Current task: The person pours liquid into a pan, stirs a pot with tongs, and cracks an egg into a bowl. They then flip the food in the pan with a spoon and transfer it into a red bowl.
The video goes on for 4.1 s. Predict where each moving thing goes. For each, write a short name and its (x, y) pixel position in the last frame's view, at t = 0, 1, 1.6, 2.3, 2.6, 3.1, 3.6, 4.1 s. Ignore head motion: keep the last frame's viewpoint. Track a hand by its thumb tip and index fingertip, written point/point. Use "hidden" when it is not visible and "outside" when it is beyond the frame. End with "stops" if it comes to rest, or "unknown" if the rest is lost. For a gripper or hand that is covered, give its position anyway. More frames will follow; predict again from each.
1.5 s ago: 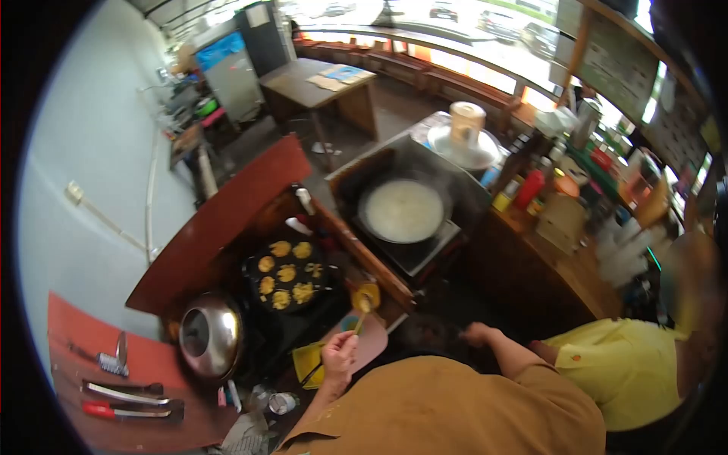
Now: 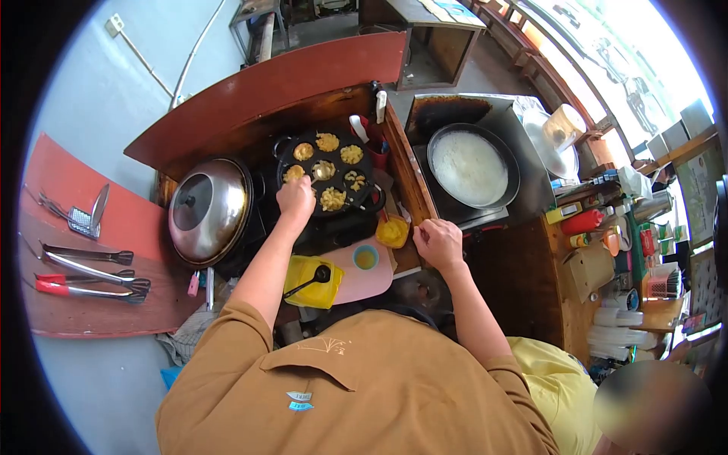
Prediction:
metal spoon: (317, 176) (305, 141) (338, 147) (343, 152) (341, 155) (361, 162) (513, 233) (525, 238)
left hand: (302, 186)/(303, 185) (293, 150)/(294, 151) (323, 154)/(325, 151) (330, 161)/(332, 162) (329, 162)/(330, 160) (339, 177)/(342, 171) (490, 243)/(491, 240) (510, 251)/(508, 247)
right hand: (418, 229)/(425, 235) (419, 228)/(426, 234) (420, 229)/(427, 235) (420, 228)/(427, 235) (422, 230)/(425, 235) (420, 237)/(426, 238) (423, 247)/(427, 246) (435, 253)/(437, 252)

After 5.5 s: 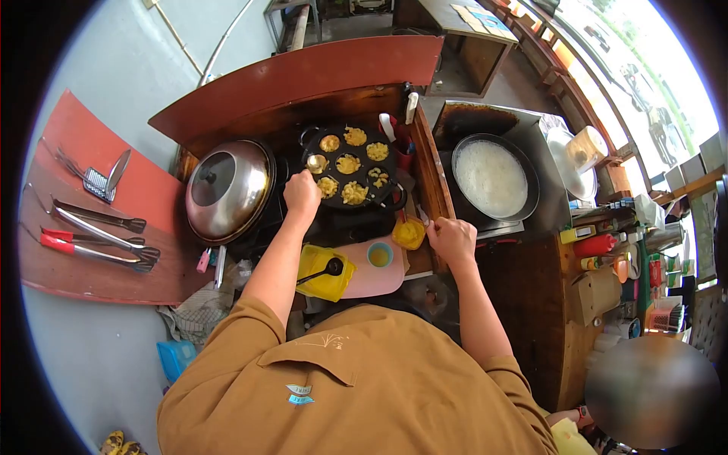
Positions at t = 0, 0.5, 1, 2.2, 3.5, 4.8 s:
metal spoon: (313, 167) (310, 172) (304, 180) (344, 187) (338, 160) (328, 144)
red bowl: hidden hidden (533, 333) (433, 294) (427, 222) (412, 211)
left hand: (309, 183)/(308, 184) (307, 189)/(305, 188) (304, 197)/(301, 196) (328, 201)/(331, 194) (329, 173)/(331, 171) (320, 155)/(320, 151)
right hand: (432, 223)/(440, 230) (434, 223)/(440, 230) (434, 223)/(440, 230) (460, 287)/(470, 299) (449, 234)/(453, 245) (439, 216)/(446, 227)

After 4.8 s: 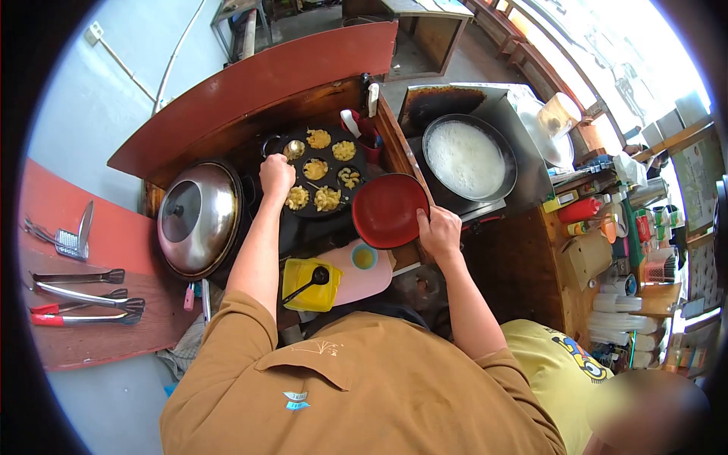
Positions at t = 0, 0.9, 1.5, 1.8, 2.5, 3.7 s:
metal spoon: (291, 152) (291, 156) (290, 141) (306, 133) (334, 148) (310, 174)
left hand: (285, 165)/(285, 161) (285, 173)/(287, 164) (281, 163)/(282, 154) (296, 153)/(298, 145) (318, 155)/(321, 149) (302, 185)/(303, 180)

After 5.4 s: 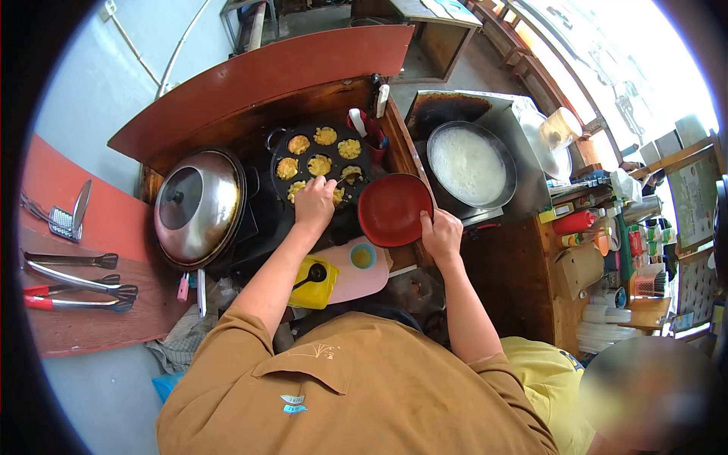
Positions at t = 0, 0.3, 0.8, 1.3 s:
metal spoon: (344, 180) (343, 178) (326, 165) (315, 168)
left hand: (327, 191)/(330, 189) (324, 189)/(331, 185) (309, 181)/(314, 176) (302, 182)/(304, 178)

